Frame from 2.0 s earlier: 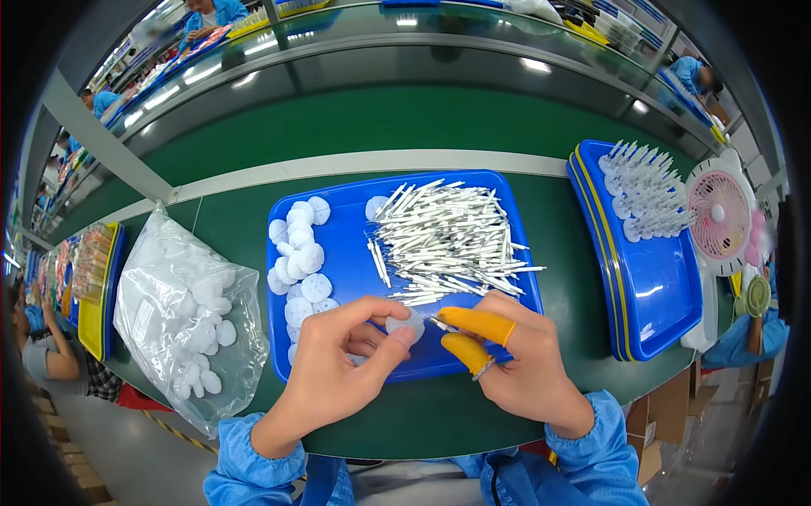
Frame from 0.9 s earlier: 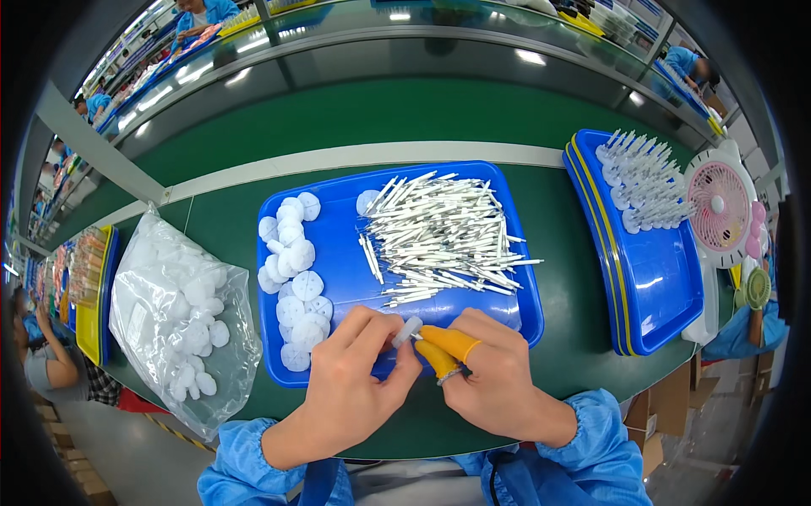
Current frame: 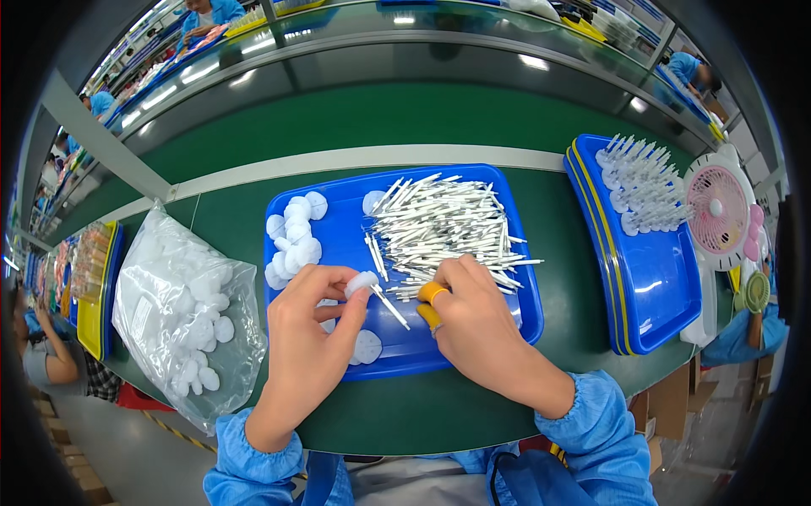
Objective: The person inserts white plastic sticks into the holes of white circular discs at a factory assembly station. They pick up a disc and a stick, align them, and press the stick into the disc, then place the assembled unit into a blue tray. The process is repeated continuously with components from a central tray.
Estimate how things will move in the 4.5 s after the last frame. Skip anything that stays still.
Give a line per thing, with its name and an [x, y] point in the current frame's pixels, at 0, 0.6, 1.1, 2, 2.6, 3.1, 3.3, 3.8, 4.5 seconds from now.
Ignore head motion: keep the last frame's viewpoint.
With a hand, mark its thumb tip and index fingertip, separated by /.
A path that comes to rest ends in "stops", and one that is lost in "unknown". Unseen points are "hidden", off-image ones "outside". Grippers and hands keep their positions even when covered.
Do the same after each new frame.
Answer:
white circular disc: [361, 283] [377, 296] [396, 311] [356, 279] [401, 315] [398, 310] [402, 315] [400, 320] [370, 294]
white plastic stick: [392, 309] [405, 324] [396, 318] [379, 308] [412, 357] [422, 343] [419, 341] [411, 336] [401, 329]
white plastic stick: hidden [419, 310] [418, 314] [384, 304] [424, 352] [428, 332] [425, 330] [418, 325] [409, 317]
white plastic stick: hidden hidden hidden hidden [423, 324] [423, 316] [417, 318] [410, 324] [415, 305]
left hand: [364, 292]/[357, 280] [375, 307]/[377, 291] [397, 326]/[394, 308] [351, 289]/[348, 279] [399, 323]/[396, 313] [398, 325]/[394, 309] [403, 329]/[398, 315] [401, 335]/[397, 319] [372, 306]/[365, 291]
right hand: [437, 317]/[434, 309] [454, 344]/[438, 319] [455, 348]/[433, 315] [443, 308]/[428, 290] [452, 350]/[426, 319] [463, 350]/[440, 318] [450, 353]/[429, 324] [434, 356]/[426, 340] [458, 339]/[441, 306]

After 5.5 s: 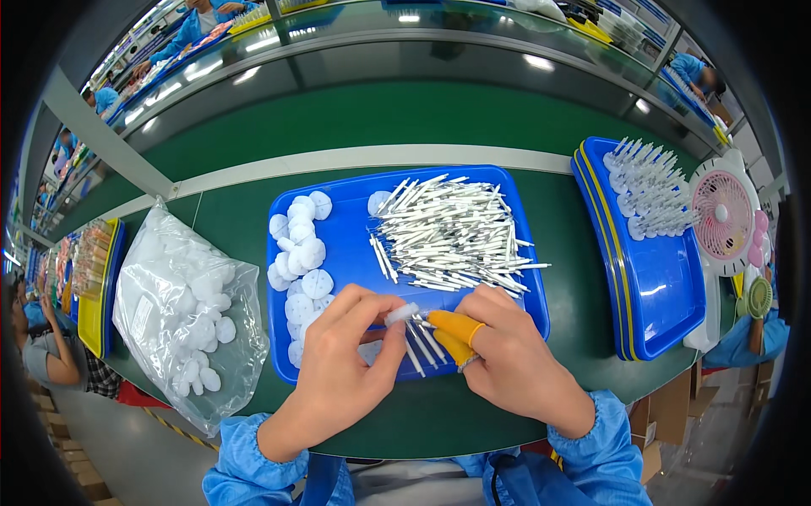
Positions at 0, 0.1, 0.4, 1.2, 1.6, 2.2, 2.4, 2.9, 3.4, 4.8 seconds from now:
white circular disc: [402, 314] [401, 312] [402, 314] [408, 320] [415, 309] [414, 316] [415, 316] [415, 317] [421, 326] [429, 331]
white plastic stick: [413, 357] [417, 354] [427, 345] hidden hidden hidden hidden hidden hidden hidden
left hand: [397, 328]/[402, 309] [399, 326]/[400, 310] [405, 328]/[393, 318] [408, 336]/[402, 320] [414, 331]/[404, 295] [420, 346]/[406, 289] [421, 346]/[407, 287] [417, 346]/[405, 287] [426, 353]/[411, 292] [426, 358]/[421, 295]
right hand: [464, 361]/[454, 340] [467, 359]/[457, 340] [463, 360]/[454, 339] [449, 367]/[437, 343] [450, 351]/[433, 320] [473, 369]/[438, 328] [470, 369]/[435, 328] [477, 370]/[440, 331] [476, 362]/[442, 323] [473, 357]/[437, 325]

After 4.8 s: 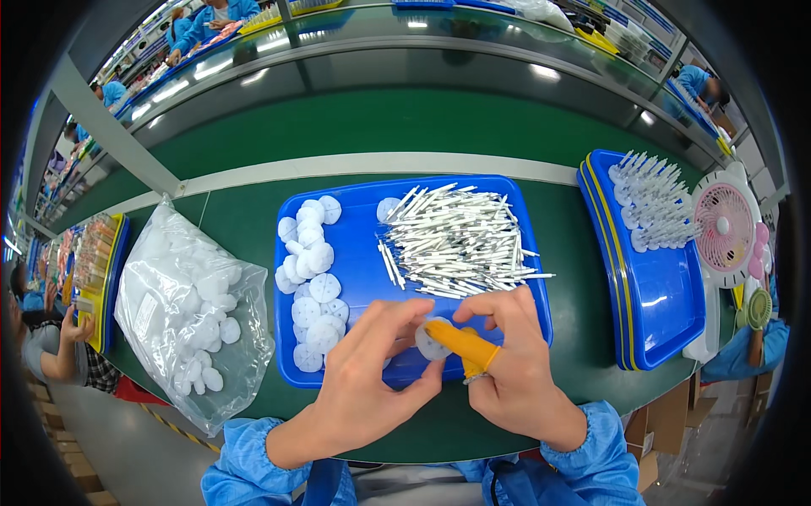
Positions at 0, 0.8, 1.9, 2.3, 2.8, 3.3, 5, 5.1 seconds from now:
white circular disc: [435, 338] [434, 334] [471, 328] [608, 298] [679, 273] [688, 256] stops
white circular disc: [377, 358] [377, 358] [377, 358] [371, 352] [366, 349] [375, 321] [418, 326] [416, 325]
left hand: [431, 364]/[428, 302] [437, 361]/[428, 298] [396, 320]/[387, 281] [374, 361]/[362, 336] [367, 351]/[361, 336] [377, 322]/[375, 308] [417, 338]/[423, 315] [418, 339]/[421, 316]
right hand: [477, 364]/[443, 332] [471, 370]/[438, 338] [466, 348]/[472, 314] [462, 344]/[465, 322] [688, 272]/[689, 265] [702, 243]/[710, 239] [467, 377]/[453, 343] [467, 375]/[454, 341]

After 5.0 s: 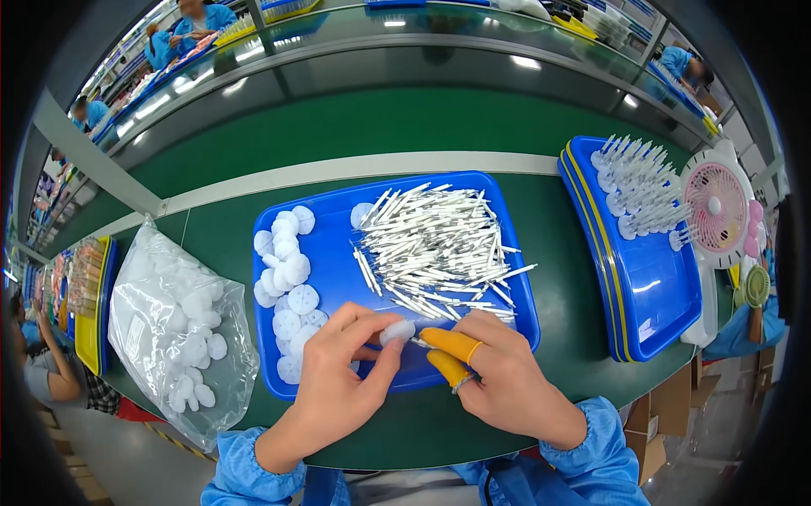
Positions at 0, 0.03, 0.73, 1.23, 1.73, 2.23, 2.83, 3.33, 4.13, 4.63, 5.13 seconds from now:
white circular disc: [398, 333] [396, 332] [403, 345] [394, 327] [410, 341] [414, 341] [409, 344] [405, 339] [412, 342] [410, 350] [399, 333]
white plastic stick: [422, 343] [423, 341] [415, 349] [418, 353] [435, 376] hidden hidden [428, 369] hidden hidden [410, 372]
white plastic stick: hidden hidden hidden [481, 318] [425, 354] [425, 345] [418, 349] [436, 365] hidden hidden [420, 365]
white plastic stick: hidden hidden hidden hidden hidden hidden hidden [475, 326] [425, 347] [419, 353] [427, 362]
left hand: [399, 345]/[403, 321] [400, 345]/[402, 322] [404, 358]/[400, 343] [387, 337]/[389, 326] [408, 353]/[409, 333] [411, 354]/[404, 341] [407, 357]/[402, 342] [404, 352]/[403, 338] [411, 354]/[404, 342] [411, 364]/[407, 348] [400, 345]/[397, 331]
right hand: [453, 381]/[437, 347] [454, 379]/[438, 345] [441, 382]/[427, 354] [505, 337]/[496, 324] [456, 378]/[432, 348] [455, 377]/[433, 346] [444, 379]/[432, 355] [502, 353]/[489, 331] [455, 382]/[434, 348] [443, 385]/[429, 358] [491, 354]/[479, 330]

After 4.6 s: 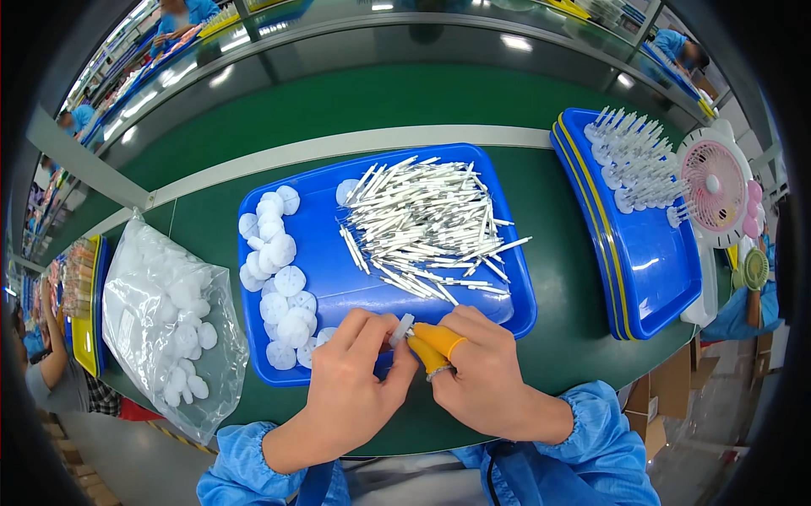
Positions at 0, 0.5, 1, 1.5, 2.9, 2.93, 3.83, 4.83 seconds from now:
white circular disc: [400, 330] [389, 311] [396, 319] [397, 320] [398, 322] [398, 322] [403, 331] [413, 335]
white plastic stick: [411, 333] [420, 342] [429, 353] hidden hidden hidden hidden hidden
white plastic stick: hidden [455, 303] [415, 331] [411, 326] hidden hidden hidden hidden
left hand: [403, 345]/[397, 328] [390, 325]/[387, 311] [389, 332]/[389, 318] [393, 334]/[391, 321] [408, 349]/[390, 294] [407, 350]/[390, 295] [414, 354]/[396, 297] [418, 361]/[409, 303]
right hand: [437, 366]/[422, 338] [486, 332]/[473, 308] [464, 366]/[443, 339] [446, 365]/[429, 338] [458, 379]/[419, 341] [457, 383]/[417, 344] [463, 364]/[431, 326] [464, 364]/[425, 331]

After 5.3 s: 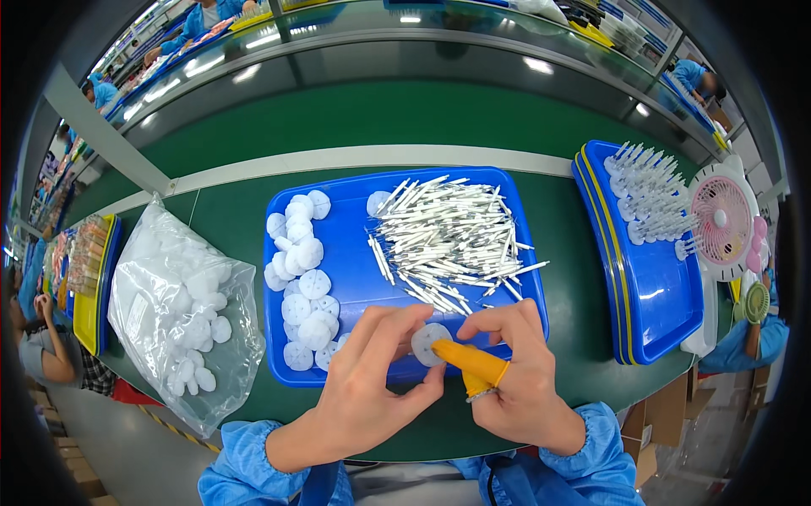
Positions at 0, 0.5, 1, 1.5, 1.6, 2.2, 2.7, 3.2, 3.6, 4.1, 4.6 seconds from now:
white circular disc: [432, 344] [433, 344] [434, 345] [431, 341] [428, 349] [659, 267] [676, 252] stops
white circular disc: hidden hidden hidden hidden hidden hidden hidden [350, 345] [350, 347] [405, 319] [405, 320]
white plastic stick: hidden hidden hidden hidden hidden hidden hidden hidden [467, 319] [447, 323] [426, 332]
left hand: [435, 368]/[428, 310] [437, 369]/[429, 310] [437, 372]/[433, 310] [430, 367]/[422, 306] [434, 377]/[419, 309] [420, 371]/[419, 320] [379, 328]/[375, 306] [327, 331]/[323, 302] [353, 354]/[345, 332] [402, 325]/[400, 305] [406, 331]/[403, 314]
right hand: [480, 381]/[449, 347] [478, 388]/[453, 354] [468, 390]/[447, 361] [485, 357]/[476, 331] [454, 372]/[452, 342] [672, 269]/[672, 259] [679, 259]/[690, 247] [508, 322]/[503, 306] [479, 338]/[474, 320] [469, 347]/[453, 314] [458, 374]/[442, 336]

